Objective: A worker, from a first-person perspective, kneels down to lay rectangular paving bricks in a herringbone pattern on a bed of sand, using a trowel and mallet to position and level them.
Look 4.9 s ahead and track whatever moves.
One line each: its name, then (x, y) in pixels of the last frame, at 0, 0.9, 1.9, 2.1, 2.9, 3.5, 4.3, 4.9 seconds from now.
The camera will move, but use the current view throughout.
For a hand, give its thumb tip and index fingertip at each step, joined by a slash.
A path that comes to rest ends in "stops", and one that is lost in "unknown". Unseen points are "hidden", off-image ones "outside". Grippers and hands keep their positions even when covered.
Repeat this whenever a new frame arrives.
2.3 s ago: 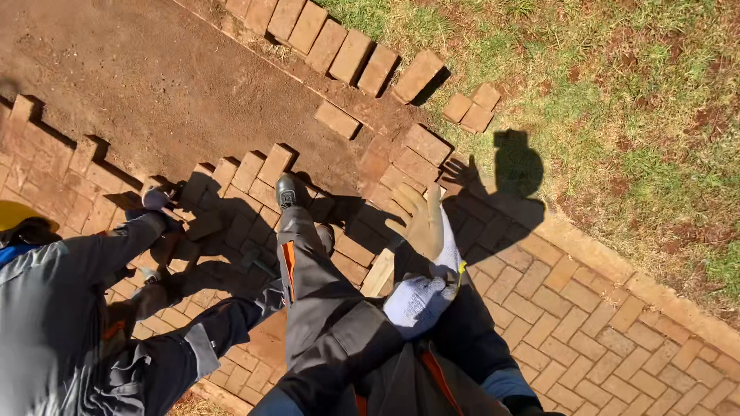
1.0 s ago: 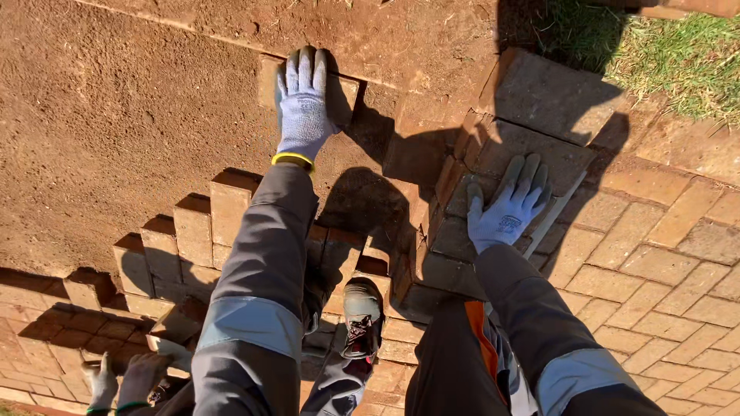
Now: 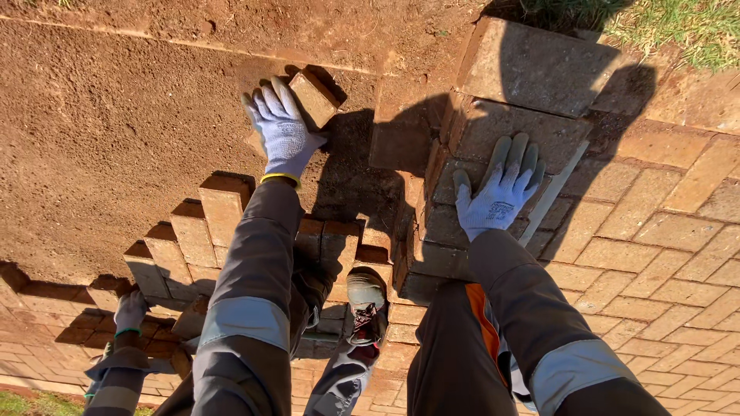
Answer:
reddish-brown paving brick: (310, 98) (363, 231) (324, 269) (344, 256) (361, 249) (358, 261) (367, 242) (372, 239)
left hand: (332, 144)/(274, 80) (409, 233)/(352, 215) (347, 256)/(342, 255) (371, 252)/(364, 244) (376, 266)/(378, 269) (350, 282)/(353, 284) (378, 242)/(369, 226) (399, 267)/(378, 259)
right hand: (464, 190)/(499, 169) (476, 174)/(518, 154) (362, 237)/(350, 208) (369, 232)/(348, 206) (387, 224)/(376, 199) (382, 239)/(380, 214) (382, 220)/(381, 212) (476, 262)/(464, 240)

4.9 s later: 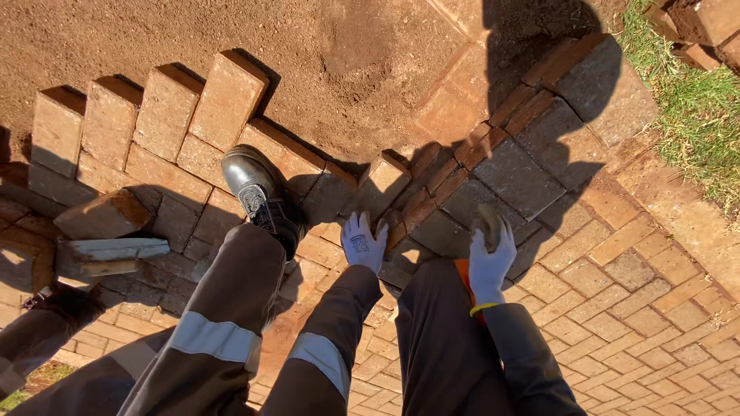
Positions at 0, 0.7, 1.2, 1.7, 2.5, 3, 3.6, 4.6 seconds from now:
reddish-brown paving brick: hidden hidden hidden hidden (421, 256) (387, 255) (367, 251) (371, 240)
left hand: (389, 229)/(365, 217) (413, 247)/(397, 217) (421, 236)/(390, 207) (414, 234)/(400, 203) (418, 235)/(402, 208) (376, 227)/(363, 206) (337, 181)/(341, 172) (324, 180)/(327, 183)
right hand: (485, 236)/(486, 212) (518, 238)/(530, 232) (488, 245)/(491, 242) (489, 240)/(489, 241) (455, 271)/(473, 269) (402, 278)/(439, 271) (358, 259)/(392, 238) (351, 243)/(373, 227)

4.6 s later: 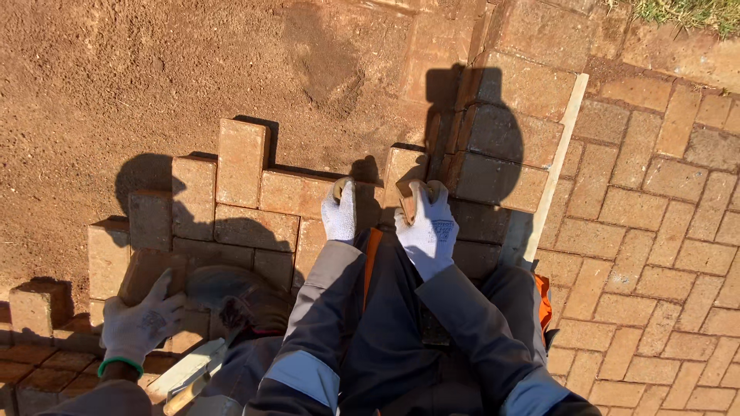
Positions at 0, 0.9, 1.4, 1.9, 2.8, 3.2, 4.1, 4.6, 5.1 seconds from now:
reddish-brown paving brick: (416, 202) (363, 162) (391, 199) (379, 199) (338, 154) (347, 163) (338, 161) (343, 161) (349, 165)
left hand: (350, 188)/(354, 190) (382, 202)/(344, 140) (420, 189)/(427, 177) (405, 222)/(410, 181) (354, 193)/(360, 135) (373, 184)/(376, 141) (383, 158)/(380, 145) (393, 156)/(384, 148) (478, 189)/(452, 167)
right hand: (399, 216)/(412, 188) (499, 228)/(500, 205) (517, 209)/(524, 196) (527, 211)/(528, 194) (512, 209)/(517, 194) (515, 212)/(515, 197) (514, 188)/(532, 171) (495, 216)/(522, 166) (530, 204)/(537, 193)

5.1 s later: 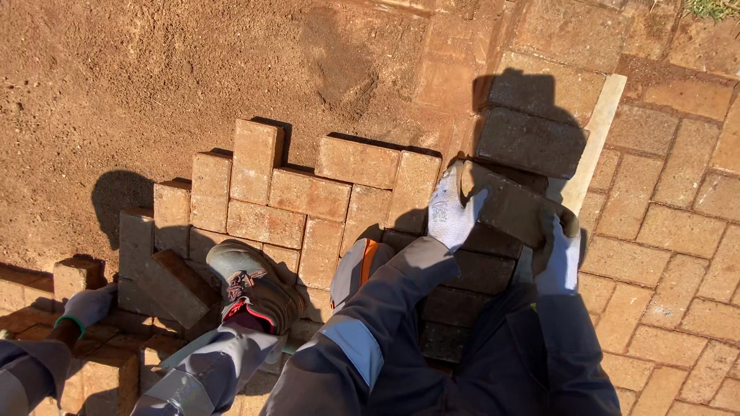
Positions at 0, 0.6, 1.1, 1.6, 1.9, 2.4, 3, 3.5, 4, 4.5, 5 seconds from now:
reddish-brown paving brick: (512, 206) (415, 162) (369, 168) (407, 215) (398, 125) (403, 126) (406, 133) (407, 134) (412, 128) stops
reddish-brown paving brick: (530, 142) (530, 142) (530, 142) (530, 142) (530, 142) (530, 142) (530, 142) (530, 142) (530, 142) (530, 142) (525, 157)
left hand: (487, 196)/(462, 171) (363, 149)/(361, 146) (362, 145)/(364, 143) (375, 197)/(373, 174) (382, 114)/(371, 95) (387, 107)/(385, 89) (376, 122)/(370, 107) (377, 122)/(369, 118) (377, 123)/(368, 126) (352, 107)/(335, 106) (490, 157)/(465, 124)
right hand: (550, 216)/(560, 205) (411, 175)/(449, 141) (357, 194)/(371, 162) (439, 213)/(453, 192) (472, 195)/(488, 179) (475, 201)/(487, 182) (480, 194)/(488, 177) (472, 197)/(481, 180) (418, 156)/(434, 133) (541, 188)/(554, 183) (552, 177)/(579, 167)

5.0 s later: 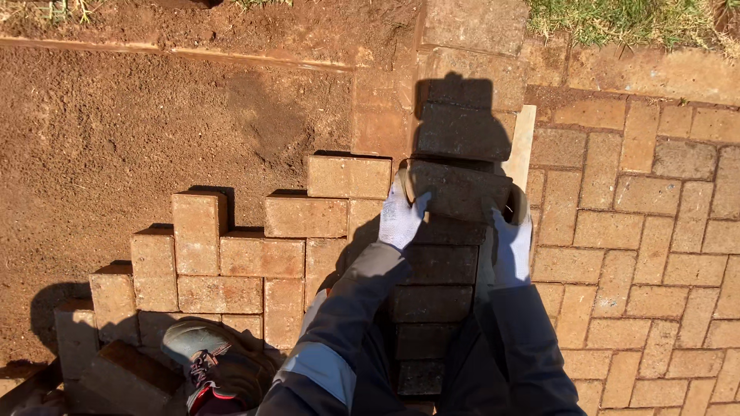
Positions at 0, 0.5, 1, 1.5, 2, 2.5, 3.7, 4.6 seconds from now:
reddish-brown paving brick: (459, 192) (383, 192) (383, 160) (383, 164) (370, 167) (359, 179) (219, 181) (248, 194)
left hand: (427, 197)/(399, 168) (331, 170)/(306, 158) (331, 162)/(313, 159) (332, 165)/(315, 162) (328, 169)/(311, 165) (332, 167)/(307, 160) (255, 185)/(181, 179) (241, 204)/(201, 186)
right hand: (486, 206)/(507, 193) (368, 205)/(415, 153) (380, 170)/(412, 116) (377, 172)/(411, 128) (369, 192)/(389, 145) (351, 189)/(368, 149) (390, 253)/(401, 225) (243, 185)/(231, 145)

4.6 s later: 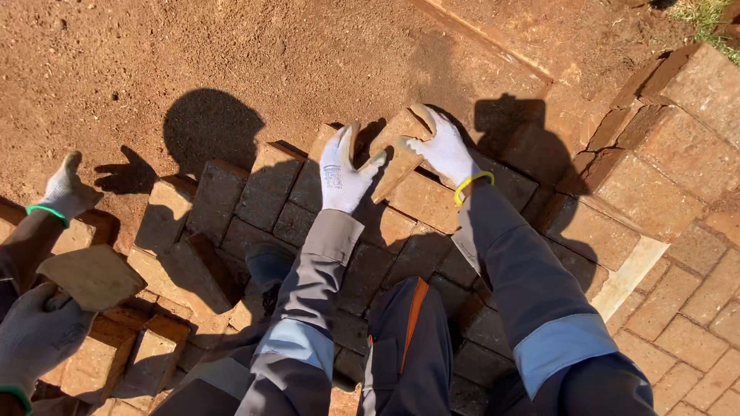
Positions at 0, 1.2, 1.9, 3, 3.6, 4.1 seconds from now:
reddish-brown paving brick: (395, 154) (383, 149) (397, 135) (391, 142) stops
reddish-brown paving brick: (650, 196) (650, 196) (650, 196) (647, 190) (625, 194) (458, 203)
left hand: (393, 162)/(360, 127) (359, 188)/(326, 138) (374, 190)/(371, 122) (374, 181)/(371, 119) (383, 207)/(362, 175) (381, 207)/(365, 181)
right hand: (405, 145)/(413, 102) (392, 135)/(392, 102) (396, 146)/(399, 100) (671, 192)/(699, 213) (603, 230)/(672, 184) (469, 220)/(490, 193)

